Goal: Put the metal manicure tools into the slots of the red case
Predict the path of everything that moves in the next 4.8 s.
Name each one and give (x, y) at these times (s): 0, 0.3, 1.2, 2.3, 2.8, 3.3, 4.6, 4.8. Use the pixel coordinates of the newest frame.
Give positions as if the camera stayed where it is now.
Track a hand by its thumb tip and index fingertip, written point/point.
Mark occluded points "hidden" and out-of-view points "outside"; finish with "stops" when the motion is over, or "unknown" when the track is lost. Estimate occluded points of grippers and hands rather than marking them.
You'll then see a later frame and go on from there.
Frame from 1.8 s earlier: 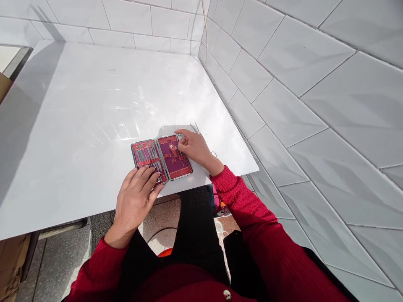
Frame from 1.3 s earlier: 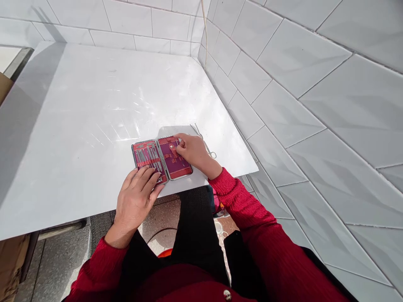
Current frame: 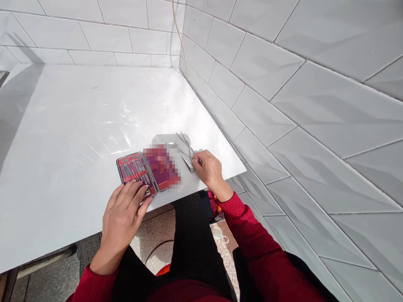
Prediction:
slim metal tweezers: (182, 138) (182, 138) (173, 138) (152, 178) (160, 177) (167, 156) hidden hidden
left hand: (149, 198)/(149, 187) (149, 198)/(148, 187) (149, 200)/(149, 188) (152, 172)/(148, 188) (151, 170)/(156, 174) (135, 197)/(140, 193) (144, 197)/(143, 189) (143, 197)/(144, 189)
right hand: (195, 161)/(193, 162) (196, 158)/(193, 159) (178, 143)/(179, 148) (155, 183)/(163, 182) (157, 166)/(165, 171) (164, 147)/(170, 151) (178, 134)/(179, 138) (176, 140)/(175, 140)

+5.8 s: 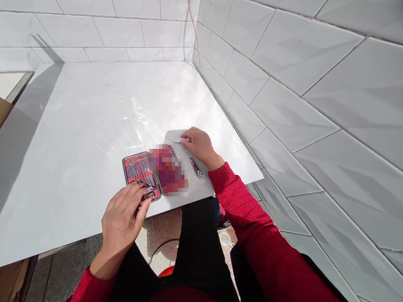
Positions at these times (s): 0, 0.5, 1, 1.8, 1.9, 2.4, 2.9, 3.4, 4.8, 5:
metal cuticle nipper: (191, 152) (191, 152) (191, 149) (167, 146) (167, 145) (161, 149) (165, 160) stops
right hand: (182, 141)/(181, 142) (201, 145)/(201, 151) (197, 144)/(196, 147) (172, 140)/(167, 131) (172, 140)/(167, 131) (169, 145)/(162, 137) (166, 149)/(163, 146) (176, 141)/(172, 140) (184, 144)/(183, 145) (182, 142)/(180, 144)

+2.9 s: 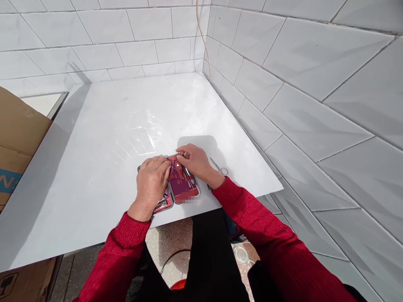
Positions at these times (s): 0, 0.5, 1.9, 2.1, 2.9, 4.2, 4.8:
small slanted nail clipper: hidden hidden (190, 150) (187, 148) (173, 158) stops
left hand: (170, 164)/(173, 165) (169, 164)/(174, 165) (169, 165)/(174, 168) (168, 165)/(174, 169) (169, 165)/(174, 168) (167, 163)/(172, 160) (156, 199)/(164, 190)
right hand: (178, 157)/(175, 154) (187, 149)/(184, 148) (195, 152)/(194, 152) (193, 150)/(192, 152) (179, 156)/(177, 158) (219, 165)/(220, 164) (222, 170)/(219, 170)

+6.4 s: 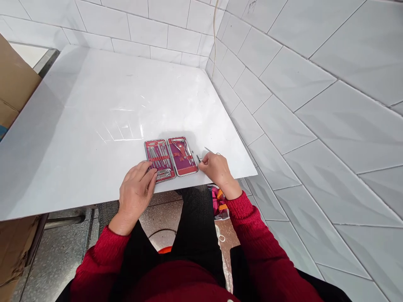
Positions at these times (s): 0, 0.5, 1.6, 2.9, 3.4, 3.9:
large silver nail clipper: (200, 160) (198, 159) (177, 160) (177, 153) stops
right hand: (204, 164)/(204, 167) (203, 164)/(204, 164) (181, 166)/(182, 167) (184, 168)/(177, 164) unknown

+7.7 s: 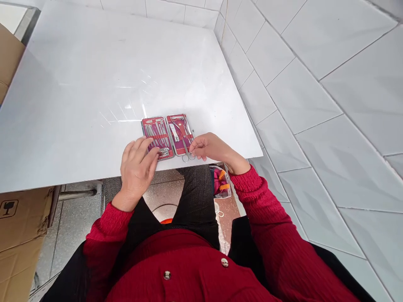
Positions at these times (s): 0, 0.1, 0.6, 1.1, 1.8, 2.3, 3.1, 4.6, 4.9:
small metal scissors: (186, 153) (186, 152) (189, 151) (188, 150) (185, 147) stops
left hand: (157, 156)/(162, 151) (167, 161)/(172, 156) (185, 163)/(188, 161) (183, 162)/(187, 160) (184, 154)/(184, 153) (183, 149)/(185, 148) (156, 160)/(151, 150) (157, 164)/(151, 153) (157, 163)/(152, 153)
right hand: (193, 155)/(191, 154) (193, 155)/(190, 154) (193, 155)/(190, 154) (193, 153)/(189, 153) (190, 147)/(186, 150) (187, 143)/(182, 147) (189, 144)/(184, 147) (165, 156)/(165, 153) (168, 156)/(168, 154)

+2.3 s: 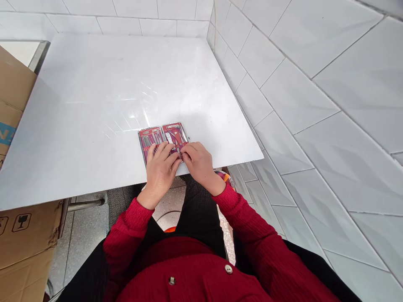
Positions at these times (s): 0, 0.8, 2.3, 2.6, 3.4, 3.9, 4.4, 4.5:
pair of small nail clippers: (159, 163) (159, 163) (156, 166) (157, 166) (141, 142) (113, 151) (114, 148) (114, 148)
left hand: (179, 157)/(181, 157) (153, 170)/(148, 160) (155, 174)/(149, 163) (154, 173)/(150, 163) (154, 173)/(150, 163) (152, 174)/(150, 162) stops
right hand: (184, 151)/(179, 155) (185, 152)/(181, 155) (163, 166)/(163, 162) (165, 165)/(166, 163) (150, 146)/(152, 145) (125, 149)/(123, 144) (183, 118)/(181, 118) (182, 119)/(180, 119)

